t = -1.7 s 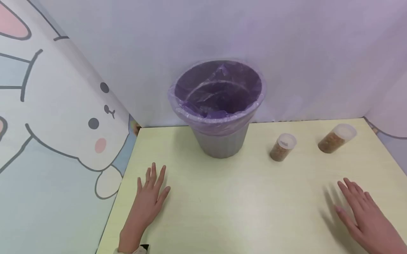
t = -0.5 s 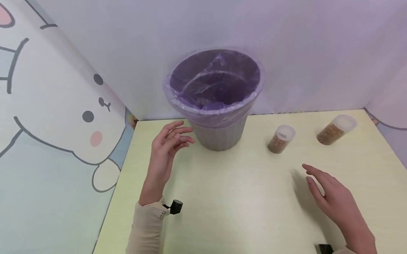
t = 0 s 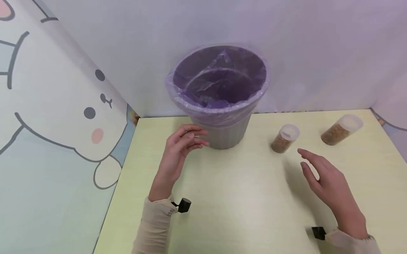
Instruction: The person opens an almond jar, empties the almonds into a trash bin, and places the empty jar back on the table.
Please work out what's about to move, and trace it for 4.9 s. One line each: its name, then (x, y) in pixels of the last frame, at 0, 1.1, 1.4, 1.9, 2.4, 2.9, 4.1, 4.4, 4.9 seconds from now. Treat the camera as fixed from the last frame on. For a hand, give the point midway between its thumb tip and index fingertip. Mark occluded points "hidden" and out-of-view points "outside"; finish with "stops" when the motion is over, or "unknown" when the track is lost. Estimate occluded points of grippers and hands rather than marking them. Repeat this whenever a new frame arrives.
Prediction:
small clear almond jar: (284, 140) (284, 140) (284, 140) (278, 144) (262, 149) (261, 151) (256, 157) (248, 158) (247, 160)
round translucent jar lid: (290, 132) (290, 132) (289, 133) (283, 137) (270, 141) (268, 143) (269, 151) (261, 154) (260, 155)
left hand: (196, 133) (255, 146) (258, 147) (259, 150) (264, 149) (265, 152) (261, 159) (253, 163) (253, 164)
right hand: (304, 159) (295, 134) (291, 133) (284, 139) (271, 142) (268, 142) (267, 149) (260, 154) (260, 154)

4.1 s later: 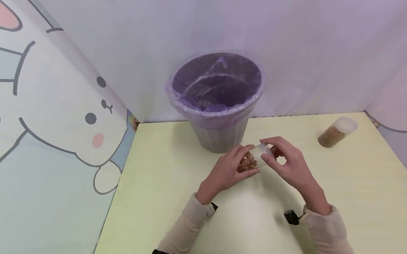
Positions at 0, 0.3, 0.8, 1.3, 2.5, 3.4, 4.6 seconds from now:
small clear almond jar: (254, 159) (246, 161) (245, 162) (245, 164) (241, 167) (241, 164) (241, 163)
round translucent jar lid: (266, 153) (259, 156) (258, 157) (259, 160) (257, 165) (256, 162) (255, 161)
left hand: (258, 161) (251, 165) (251, 166) (251, 167) (247, 170) (247, 168) (246, 166)
right hand: (264, 151) (258, 155) (257, 156) (258, 158) (255, 164) (255, 159) (255, 160)

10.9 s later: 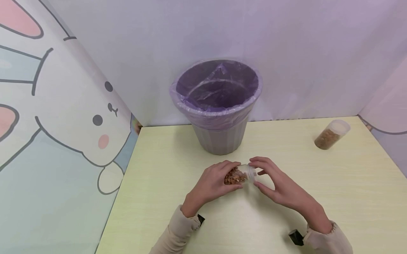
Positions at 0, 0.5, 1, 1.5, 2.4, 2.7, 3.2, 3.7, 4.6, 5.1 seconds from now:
left hand: (243, 178) (243, 179) (243, 179) (242, 179) (243, 179) (242, 179) (241, 178) (239, 177) (239, 176) (235, 174)

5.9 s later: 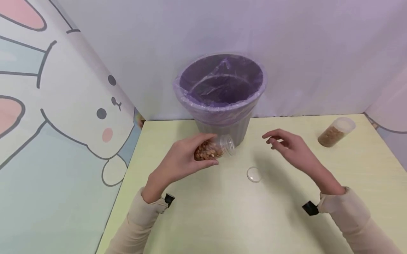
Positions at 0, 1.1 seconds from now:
small clear almond jar: (214, 148) (198, 99)
left hand: (217, 152) (201, 104)
right hand: (268, 139) (271, 78)

